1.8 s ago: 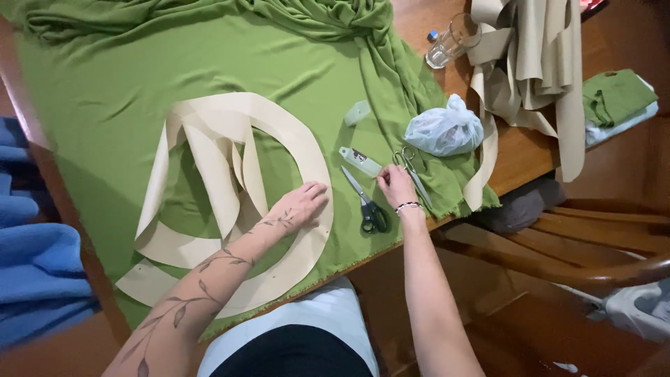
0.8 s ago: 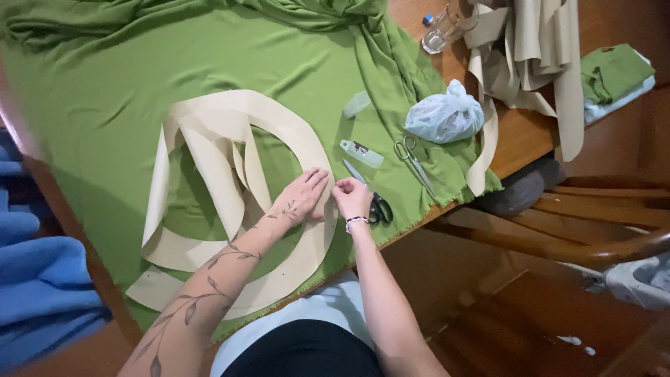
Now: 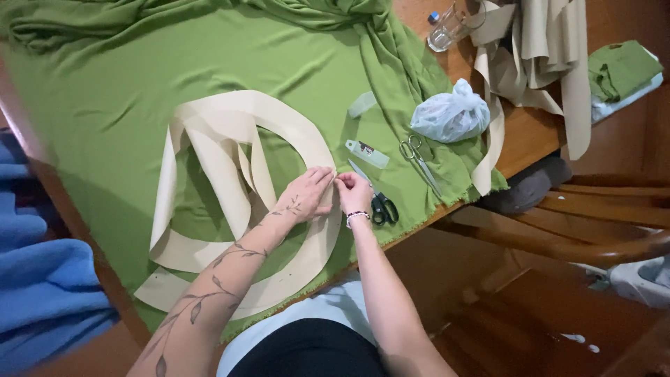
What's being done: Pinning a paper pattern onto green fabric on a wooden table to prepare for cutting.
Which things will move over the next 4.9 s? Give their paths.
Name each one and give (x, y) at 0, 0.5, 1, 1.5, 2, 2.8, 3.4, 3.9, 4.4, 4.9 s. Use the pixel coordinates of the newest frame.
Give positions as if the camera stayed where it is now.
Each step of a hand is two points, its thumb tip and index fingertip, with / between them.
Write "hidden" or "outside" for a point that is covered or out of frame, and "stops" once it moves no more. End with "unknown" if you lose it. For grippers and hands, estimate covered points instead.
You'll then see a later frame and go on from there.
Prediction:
left hand: (330, 209)/(332, 175) (331, 207)/(336, 178) (323, 229)/(330, 184) (323, 227)/(329, 188) (320, 226)/(324, 186) (310, 222)/(322, 189) (313, 222)/(314, 201) (321, 217)/(315, 202) (321, 201)/(317, 194) (320, 201)/(316, 182)
right hand: (335, 180)/(336, 178) (384, 174)/(395, 168) (394, 176)/(399, 167) (333, 209)/(332, 202) (332, 210)/(328, 206) (318, 213)/(319, 214) (319, 210)/(319, 208) (363, 190)/(368, 190) (379, 172)/(388, 159) (385, 177)/(392, 168)

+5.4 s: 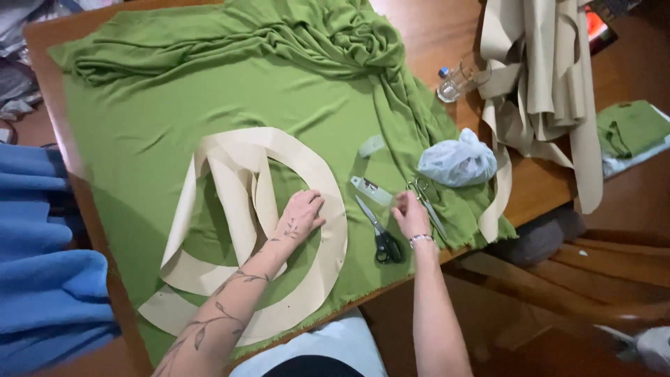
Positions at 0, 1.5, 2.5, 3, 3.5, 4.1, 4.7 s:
left hand: (325, 220)/(323, 204) (333, 224)/(326, 195) (326, 317)/(318, 307) (326, 322)/(314, 314) (328, 303)/(300, 299) (318, 300)/(299, 295) (321, 299)/(301, 298)
right hand: (392, 211)/(396, 200) (346, 203)/(347, 198) (326, 296)/(321, 295) (328, 293)/(328, 291) (328, 256)/(329, 254) (333, 262)/(334, 258) (321, 289)/(319, 283)

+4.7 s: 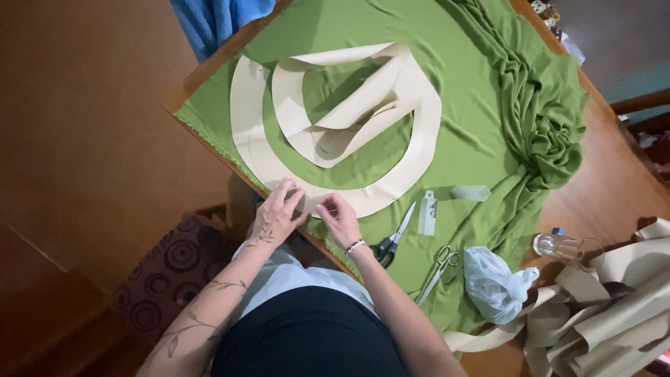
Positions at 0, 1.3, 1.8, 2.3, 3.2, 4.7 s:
left hand: (307, 211)/(303, 191) (295, 218)/(297, 212) (293, 222)/(297, 209) (298, 230)/(306, 211) (250, 174)/(257, 168) (240, 169)/(247, 166)
right hand: (316, 206)/(319, 203) (308, 215)/(308, 214) (312, 216)/(319, 211) (415, 255)/(419, 250) (425, 245)/(440, 242) (262, 181)/(264, 179)

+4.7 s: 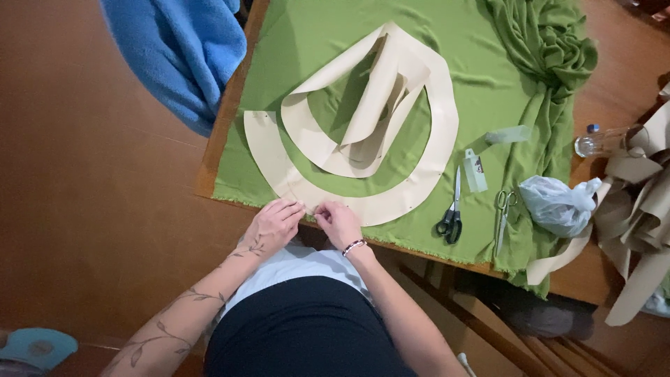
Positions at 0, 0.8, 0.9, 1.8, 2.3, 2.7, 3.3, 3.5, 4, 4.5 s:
small translucent plastic pin case: (474, 171) (474, 171) (474, 171) (466, 177) (485, 183) (474, 162) stops
left hand: (298, 221)/(303, 214) (295, 223)/(302, 216) (298, 222)/(303, 216) (495, 189)/(461, 178) (509, 201)/(498, 178) (503, 168)/(479, 166) (459, 212)/(455, 210) (428, 228)/(428, 225) (348, 187)/(351, 183) (371, 223)/(372, 217)
right hand: (316, 217)/(316, 215) (314, 218)/(324, 214) (316, 218)/(323, 214) (468, 201)/(486, 190) (481, 199)/(482, 191) (481, 201)/(482, 194) (458, 211)/(458, 203) (430, 228)/(428, 224) (427, 211)/(419, 207) (445, 212)/(443, 203)

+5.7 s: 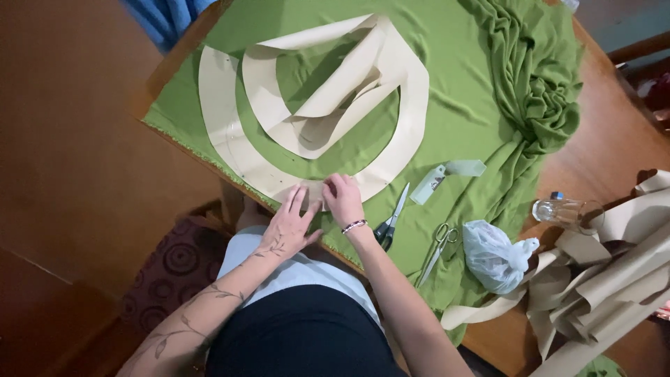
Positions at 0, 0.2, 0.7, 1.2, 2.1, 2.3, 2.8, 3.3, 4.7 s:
left hand: (320, 230)/(318, 200) (318, 227)/(317, 201) (313, 214)/(307, 192) (307, 210)/(303, 188) (299, 210)/(306, 187) (302, 214)/(306, 191) (263, 208)/(268, 196) (249, 186)/(255, 175) (248, 168)/(249, 164)
right hand: (325, 186)/(327, 184) (324, 188)/(326, 185) (324, 187)/(325, 186) (322, 186)/(321, 184) (316, 185)/(327, 175) (325, 187)/(328, 181) (292, 162)/(293, 154) (278, 171)/(280, 166) (267, 168)/(269, 168)

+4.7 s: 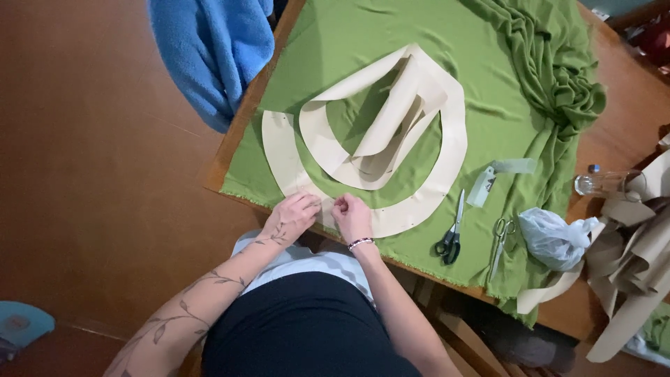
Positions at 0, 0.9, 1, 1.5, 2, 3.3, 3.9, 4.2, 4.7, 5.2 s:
left hand: (320, 213)/(320, 209) (311, 213)/(320, 202) (311, 214)/(320, 203) (317, 214)/(319, 201) (313, 214)/(318, 200) (308, 220)/(315, 210) (298, 201)/(296, 192) (299, 195)/(294, 179) (299, 198)/(296, 173) (283, 193)/(290, 173)
right hand: (334, 208)/(336, 207) (333, 208)/(333, 206) (334, 208)/(335, 207) (330, 206)/(331, 205) (329, 202)/(329, 201) (346, 210)/(348, 206) (299, 190)/(304, 185) (300, 192)/(305, 188) (312, 187)/(312, 183) (303, 181)/(305, 179)

